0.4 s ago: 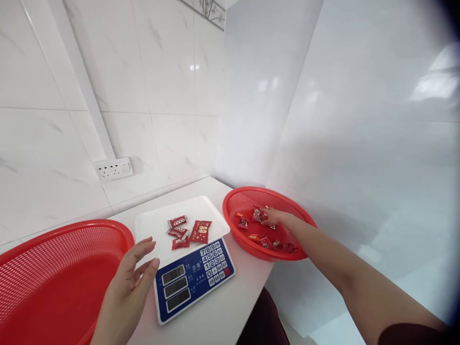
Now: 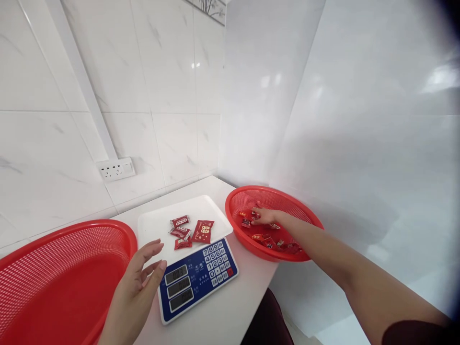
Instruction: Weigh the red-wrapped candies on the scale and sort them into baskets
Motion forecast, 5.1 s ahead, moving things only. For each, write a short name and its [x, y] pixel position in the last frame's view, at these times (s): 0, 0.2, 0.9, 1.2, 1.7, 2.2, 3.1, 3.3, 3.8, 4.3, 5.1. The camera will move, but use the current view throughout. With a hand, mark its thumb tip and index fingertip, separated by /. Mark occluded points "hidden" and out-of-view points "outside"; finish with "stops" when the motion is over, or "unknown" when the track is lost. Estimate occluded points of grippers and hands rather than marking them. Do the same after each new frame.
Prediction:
red candy packet with dark picture: hidden hidden [246, 204] [220, 211] [179, 253] [183, 254] [183, 228] stops
red candy packet with white edge: hidden hidden hidden hidden [189, 233] [190, 228] [190, 228] [193, 230] [195, 225] stops
left hand: [163, 259]/[159, 246] [164, 261]/[161, 246] [166, 263]/[165, 248] [174, 263]/[178, 250] [161, 253]/[164, 245] [178, 267]/[172, 240] [149, 257]/[143, 238] [139, 256]/[134, 237] [133, 258]/[125, 237] [134, 258]/[127, 238] [137, 258]/[130, 237]

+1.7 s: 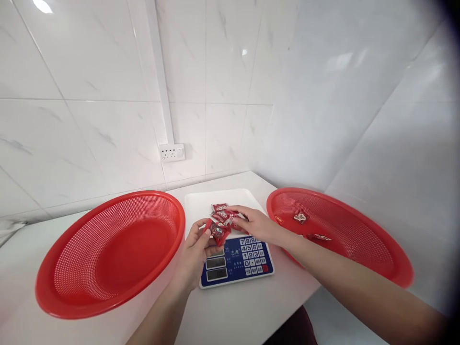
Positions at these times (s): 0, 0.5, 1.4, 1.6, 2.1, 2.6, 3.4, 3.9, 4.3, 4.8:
red candy packet with dark picture: [218, 233] [222, 235] [222, 213] stops
left hand: [211, 227]/[211, 221] [225, 243]/[218, 219] [202, 226]/[196, 210] [196, 223]/[190, 208] [192, 223]/[185, 205] [193, 223]/[188, 206] [196, 224]/[190, 206] [206, 228]/[201, 211] [250, 262]/[255, 266] [223, 234]/[224, 231]
right hand: [233, 219]/[222, 209] [224, 233]/[219, 228] [233, 200]/[228, 198] [240, 214]/[233, 210] [254, 234]/[246, 225] [253, 233]/[247, 224] [267, 248]/[260, 240] [260, 270]/[250, 255] [301, 270]/[265, 262] [254, 317]/[260, 323]

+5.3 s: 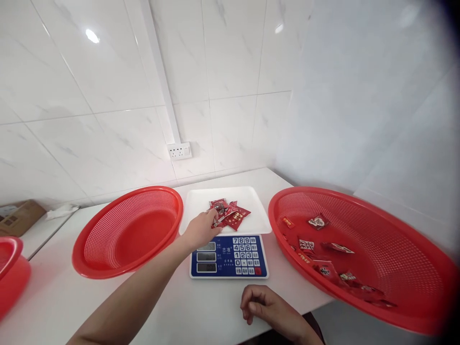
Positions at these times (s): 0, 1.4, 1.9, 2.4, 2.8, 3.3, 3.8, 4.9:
large red packet with gold characters: [236, 218] [236, 218] [236, 218] [236, 218] [236, 218] [228, 222] [130, 232] [130, 232]
red candy packet with dark picture: [220, 209] [215, 210] [173, 201] [113, 247] stops
red candy packet with white edge: [230, 211] [230, 211] [230, 211] [230, 211] [230, 211] [225, 212] [205, 193] hidden
left hand: [221, 228]/[217, 221] [215, 211]/[216, 205] [178, 204]/[180, 196] [221, 205]/[220, 199] [218, 206]/[218, 201] [215, 215]/[216, 208] [159, 222]/[159, 209] [155, 253]/[159, 239]
right hand: [247, 305]/[243, 310] [247, 298]/[241, 299] [248, 298]/[242, 298] [247, 297]/[242, 296] [237, 259]/[233, 254] [229, 214]/[221, 209] [197, 191]/[200, 188] [178, 204]/[182, 183]

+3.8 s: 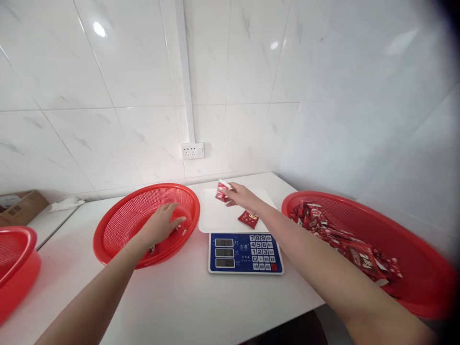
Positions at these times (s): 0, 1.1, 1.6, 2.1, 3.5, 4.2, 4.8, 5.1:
red candy packet with white edge: [224, 192] hidden [164, 205] stops
square orange-red packet: hidden hidden hidden hidden [260, 209] [242, 207] [230, 232] [220, 232]
dark red candy packet: hidden hidden hidden hidden [270, 211] [250, 215] [247, 249] [237, 247]
left hand: [183, 216]/[180, 204] [178, 246]/[179, 234] unknown
right hand: [221, 189]/[220, 187] [206, 200]/[206, 180] [322, 232]/[320, 213] [324, 225]/[323, 221] [240, 197]/[239, 194] [233, 185]/[232, 191] [226, 201]/[220, 205] [228, 223]/[223, 214]

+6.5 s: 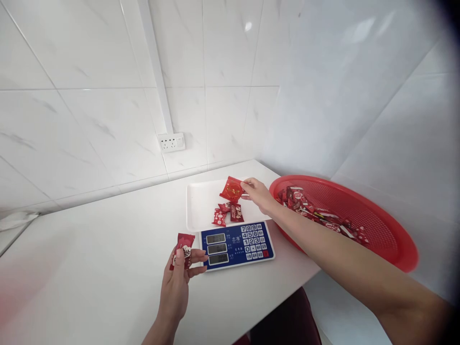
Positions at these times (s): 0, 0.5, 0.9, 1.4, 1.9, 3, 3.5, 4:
square orange-red packet: [232, 189] [225, 196] stops
red packet with white round label: [183, 249] [185, 252] [231, 285] [237, 300] [233, 289] [233, 293] stops
left hand: [181, 246]/[197, 250] [183, 249]/[197, 253] [235, 287]/[236, 298] [243, 297]/[234, 311] [237, 287]/[234, 300] [238, 291]/[236, 291] [233, 288]/[235, 285] [234, 290]/[234, 290]
right hand: [241, 184]/[242, 186] [238, 191]/[237, 183] [239, 287]/[233, 280] [239, 288]/[248, 304] [238, 292]/[235, 306] [262, 271]/[261, 281] unknown

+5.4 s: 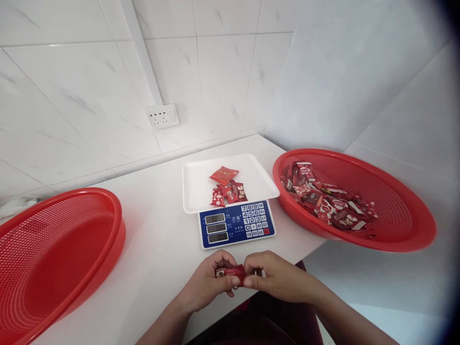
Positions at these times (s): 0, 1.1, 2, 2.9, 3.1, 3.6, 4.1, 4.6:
red candy with white flower pattern: [218, 197] [218, 197] [218, 197] [147, 192] [118, 235] stops
square orange-red packet: [224, 175] [224, 175] [224, 175] [224, 175] [224, 175] [223, 172] [140, 220] [140, 220]
left hand: [242, 280]/[236, 268] [184, 240]/[184, 233] [178, 229]/[176, 214] [152, 195]/[149, 182] [192, 189]/[189, 180] [221, 176]/[218, 168] [195, 186]/[186, 176] [246, 187]/[232, 183]
right hand: [242, 280]/[249, 287] [279, 223]/[269, 221] [270, 227]/[270, 210] [270, 228]/[269, 212] [269, 228]/[268, 212] [270, 229]/[268, 214] stops

